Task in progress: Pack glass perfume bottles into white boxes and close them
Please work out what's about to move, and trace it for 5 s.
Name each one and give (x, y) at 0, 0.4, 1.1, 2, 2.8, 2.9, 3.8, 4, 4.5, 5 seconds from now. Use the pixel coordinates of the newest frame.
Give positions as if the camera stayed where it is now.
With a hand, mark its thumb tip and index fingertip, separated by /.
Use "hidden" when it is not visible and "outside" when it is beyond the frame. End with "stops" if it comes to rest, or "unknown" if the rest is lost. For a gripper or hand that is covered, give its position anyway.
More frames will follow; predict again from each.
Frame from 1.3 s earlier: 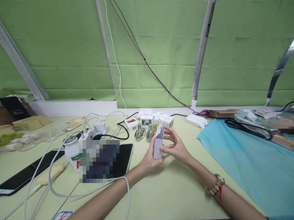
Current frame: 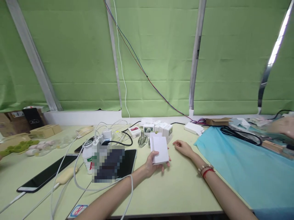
left hand: (159, 151)/(167, 149) (162, 158)/(168, 154) (168, 164)/(165, 152) (162, 162)/(169, 156) (160, 164)/(170, 158) (159, 165)/(170, 158) (158, 163)/(165, 155) (159, 163)/(164, 155) (164, 158)/(166, 158) (163, 161)/(165, 156)
right hand: (177, 147)/(173, 145) (177, 145)/(173, 145) (176, 144)/(174, 143) (175, 137)/(176, 140) (178, 132)/(178, 134) (177, 129)/(176, 129) (159, 121)/(157, 122) (154, 122)/(152, 122) (145, 120)/(147, 120) (143, 117)/(146, 119)

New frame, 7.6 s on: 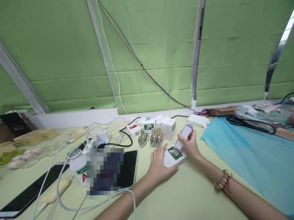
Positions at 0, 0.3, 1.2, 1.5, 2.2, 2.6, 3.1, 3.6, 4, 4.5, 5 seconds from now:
plain white cardboard box insert: (184, 137) (193, 133) (180, 142) (185, 138) (187, 139) (187, 136) (186, 135) (185, 136) (185, 135) (171, 138) (164, 132)
white perfume box with green picture: (174, 155) (169, 148) (165, 150) (163, 145) (164, 142) (164, 143) (167, 142) (173, 145) (173, 145) (168, 150) (169, 152)
left hand: (176, 165)/(167, 145) (170, 155)/(163, 142) (168, 153)/(161, 143) (162, 150)/(154, 137) (165, 154)/(167, 146) (166, 154)/(167, 144) (167, 154)/(168, 147) (169, 159)/(173, 156) (169, 159)/(173, 155) (167, 156)/(163, 147) (164, 153)/(156, 140)
right hand: (178, 134)/(186, 128) (189, 128)/(189, 129) (176, 137)/(176, 135) (186, 132)/(177, 135) (191, 136)/(178, 128) (186, 133)/(178, 129) (188, 130)/(178, 129) (180, 135)/(182, 129) (177, 137)/(186, 122) (172, 147)/(173, 132) (169, 150)/(172, 131)

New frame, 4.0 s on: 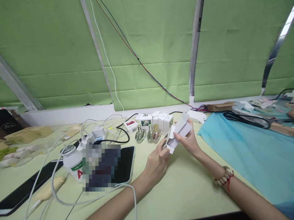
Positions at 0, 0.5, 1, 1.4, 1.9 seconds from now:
plain white cardboard box insert: (181, 131) (167, 134) (160, 128) hidden hidden
white perfume box with green picture: (169, 141) (164, 146) (165, 148) (166, 150) (166, 150)
left hand: (165, 155)/(169, 151) (163, 151)/(160, 143) (160, 149)/(152, 136) (160, 146)/(154, 135) (159, 148)/(158, 140)
right hand: (174, 133)/(183, 118) (168, 143)/(169, 128) (165, 145)/(168, 127) (165, 146)/(167, 136) (165, 146)/(167, 137)

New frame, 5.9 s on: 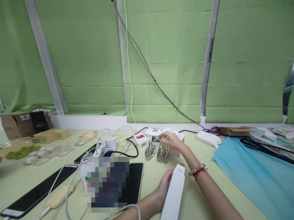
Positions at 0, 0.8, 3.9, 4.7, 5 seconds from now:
white perfume box with green picture: (174, 194) (173, 200) (175, 203) stops
round glass perfume bottle: (150, 152) (150, 152) (161, 160) (177, 160) (179, 157)
round glass perfume bottle: (160, 153) (159, 153) hidden (165, 150) (165, 150)
right hand: (161, 140)/(159, 138) (157, 144)/(159, 145) (159, 153)/(154, 144) (181, 152)/(174, 150) (183, 150)/(174, 147)

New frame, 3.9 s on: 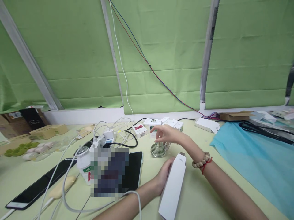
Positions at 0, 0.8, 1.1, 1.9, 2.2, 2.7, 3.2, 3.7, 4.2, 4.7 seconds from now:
white perfume box with green picture: (173, 187) (173, 188) (173, 188) (173, 188) (173, 188) (173, 189) (173, 189) (173, 188) (171, 171) (167, 160)
round glass perfume bottle: (158, 149) (174, 147) (176, 145) (175, 147) (174, 146) (174, 146) (176, 148) (173, 144) (176, 142) (178, 150)
right hand: (156, 142)/(151, 134) (179, 140)/(171, 138) (180, 138)/(172, 135) (172, 140)/(170, 135) (174, 140)/(169, 133) (174, 141)/(171, 133) (172, 139)/(174, 139) (175, 138)/(169, 133) (176, 142)/(172, 138) (176, 150)/(172, 143)

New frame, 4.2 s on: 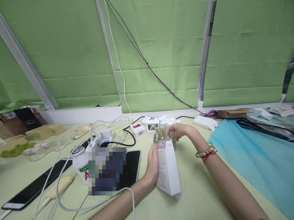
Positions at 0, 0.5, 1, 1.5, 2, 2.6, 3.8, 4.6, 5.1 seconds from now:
white perfume box with green picture: (168, 169) (164, 158) (164, 149) (162, 147) (160, 150) (168, 150) (168, 149) (167, 147) (166, 147)
round glass perfume bottle: (173, 140) (175, 148) (177, 144) (186, 152) (167, 144) (166, 133) hidden hidden hidden
left hand: (159, 146)/(160, 154) (156, 146)/(154, 147) (161, 148)/(162, 144) (161, 148)/(160, 146) (162, 152)/(157, 141) (164, 153)/(167, 145) (163, 151)/(162, 143) (163, 149)/(154, 138) (161, 147)/(151, 138)
right hand: (174, 140)/(169, 137) (173, 148)/(170, 141) (175, 146)/(169, 138) (186, 154)/(179, 146) (169, 145)/(161, 136) (168, 134)/(161, 120) (172, 144)/(168, 143) (175, 138)/(167, 136) (170, 138)/(162, 134)

